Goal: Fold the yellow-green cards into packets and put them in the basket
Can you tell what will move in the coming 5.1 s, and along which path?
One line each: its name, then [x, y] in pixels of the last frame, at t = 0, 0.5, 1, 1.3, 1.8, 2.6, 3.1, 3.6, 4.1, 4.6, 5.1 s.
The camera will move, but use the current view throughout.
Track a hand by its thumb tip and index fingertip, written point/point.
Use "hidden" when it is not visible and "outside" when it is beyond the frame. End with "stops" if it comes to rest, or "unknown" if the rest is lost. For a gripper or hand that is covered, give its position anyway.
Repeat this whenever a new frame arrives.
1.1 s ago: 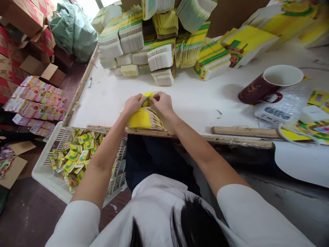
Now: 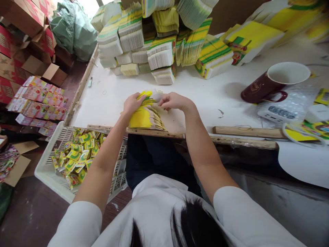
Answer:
left hand: [145, 95]/[141, 101] [145, 96]/[142, 101] [145, 95]/[142, 101] [145, 96]/[142, 101] [146, 97]/[143, 103] [144, 94]/[141, 102] [144, 94]/[141, 102] [145, 95]/[142, 101] [145, 95]/[143, 101] [146, 102]/[146, 102] [147, 103]/[147, 101]
right hand: [160, 109]/[159, 108] [164, 94]/[164, 94] [161, 97]/[161, 97] [160, 97]/[159, 99] [156, 96]/[157, 99] [158, 98]/[158, 100] [162, 91]/[163, 93] [161, 94]/[161, 95] [162, 96]/[160, 96] [157, 92]/[157, 92] [154, 98]/[152, 98]

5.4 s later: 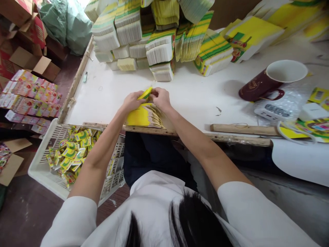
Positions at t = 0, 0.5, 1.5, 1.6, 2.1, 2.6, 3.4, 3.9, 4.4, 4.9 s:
left hand: [145, 100]/[147, 97] [143, 93]/[142, 97] [140, 90]/[136, 97] [140, 90]/[136, 97] [141, 91]/[137, 98] [143, 91]/[138, 99] [143, 91]/[139, 98] [144, 92]/[140, 99] stops
right hand: [151, 96]/[149, 93] [152, 95]/[154, 90] [163, 102]/[166, 99] [162, 108]/[166, 103] [159, 94]/[163, 93] [161, 97]/[159, 92] [160, 97]/[159, 98] [161, 90]/[161, 91] [164, 90]/[157, 90] [159, 92]/[154, 91]

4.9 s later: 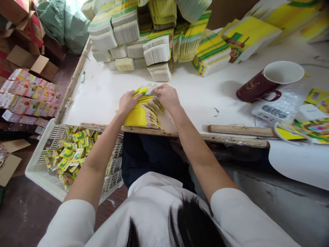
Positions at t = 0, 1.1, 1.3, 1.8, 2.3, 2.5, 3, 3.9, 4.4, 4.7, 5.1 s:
left hand: [141, 94]/[138, 99] [141, 96]/[138, 100] [142, 98]/[141, 100] [142, 99]/[145, 97] [141, 100]/[144, 98] [141, 92]/[139, 100] stops
right hand: [157, 92]/[152, 92] [158, 92]/[155, 93] [158, 91]/[157, 93] [150, 89]/[151, 91] [148, 94]/[151, 94] [155, 92]/[153, 93] [156, 98]/[161, 102] [156, 89]/[156, 88] [156, 89]/[157, 91] stops

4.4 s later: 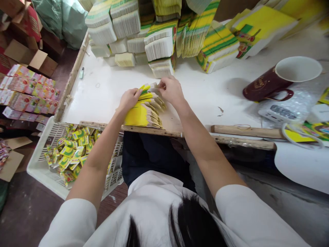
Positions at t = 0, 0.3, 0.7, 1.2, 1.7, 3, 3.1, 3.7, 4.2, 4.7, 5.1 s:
left hand: [142, 90]/[138, 98] [141, 90]/[139, 98] [141, 90]/[138, 98] [142, 92]/[141, 98] [142, 94]/[145, 94] [145, 99]/[150, 93] [144, 98]/[148, 93] [143, 97]/[146, 94] [143, 90]/[143, 98] [143, 93]/[142, 98] [143, 93]/[142, 98]
right hand: [157, 87]/[158, 88] [158, 87]/[157, 88] [160, 87]/[157, 89] [158, 88]/[156, 91] [158, 89]/[156, 92] [152, 92]/[157, 88] [151, 93]/[157, 89] [152, 92]/[157, 92] [156, 96]/[158, 96] [157, 84]/[158, 83] [160, 87]/[161, 86]

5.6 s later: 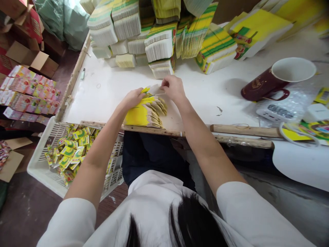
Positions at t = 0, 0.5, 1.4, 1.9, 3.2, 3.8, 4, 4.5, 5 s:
right hand: [159, 85]/[161, 88] [159, 87]/[159, 89] [158, 87]/[159, 89] [158, 87]/[159, 89] [155, 90]/[150, 87] [156, 96]/[153, 88] [155, 94]/[153, 88] [157, 92]/[153, 93] [158, 93]/[155, 96]

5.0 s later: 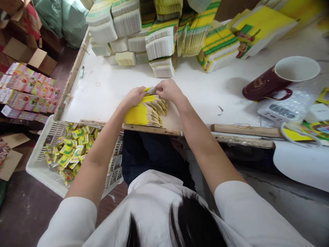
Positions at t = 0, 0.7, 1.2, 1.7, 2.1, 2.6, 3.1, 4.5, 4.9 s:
stack of yellow-green cards: [145, 110] [146, 111] [145, 110] [145, 110] [142, 113] [139, 112] [139, 113] [133, 113] [128, 115]
left hand: [145, 92]/[147, 95] [143, 91]/[148, 88] [143, 91]/[148, 89] [142, 91]/[145, 91] [143, 92]/[141, 100] [119, 97]/[124, 93] [117, 101]/[125, 96] [123, 103]/[128, 112] [101, 113]/[101, 108]
right hand: [159, 92]/[156, 95] [148, 83]/[149, 84] [145, 91]/[152, 86] [150, 89]/[152, 84] [162, 101]/[160, 100] [146, 100]/[144, 100] [156, 102]/[152, 97] [138, 103]/[145, 108] [138, 114]/[137, 106]

